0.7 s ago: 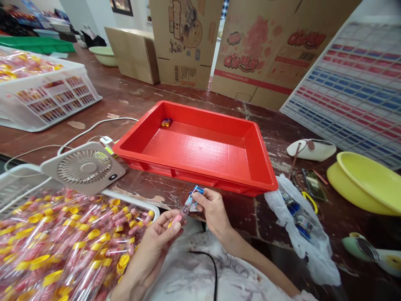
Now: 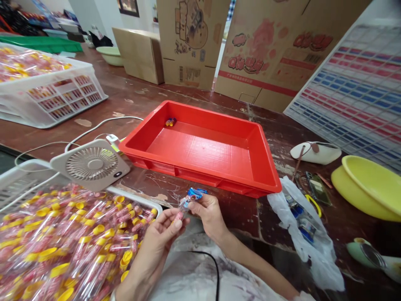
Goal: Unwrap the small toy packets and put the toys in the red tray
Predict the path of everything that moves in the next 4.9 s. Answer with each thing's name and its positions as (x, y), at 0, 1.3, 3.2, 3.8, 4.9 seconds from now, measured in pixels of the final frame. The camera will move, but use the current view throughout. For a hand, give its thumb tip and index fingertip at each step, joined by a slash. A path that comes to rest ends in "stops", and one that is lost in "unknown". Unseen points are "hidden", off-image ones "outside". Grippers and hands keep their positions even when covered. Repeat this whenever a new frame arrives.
pink candy tube with yellow cap: (180, 215) (173, 203) (177, 123) stops
blue printed wrapper sleeve: (188, 201) (177, 199) (177, 123) stops
blue printed wrapper sleeve: (198, 193) (198, 193) (198, 193) (198, 200) (196, 201)
left hand: (184, 218)/(181, 212) (169, 211)/(167, 208) (162, 227)/(166, 227) (189, 225)/(194, 207) unknown
right hand: (187, 205)/(187, 204) (172, 207)/(168, 202) (190, 135)/(194, 142) (197, 197)/(205, 202) (197, 198)/(199, 203)

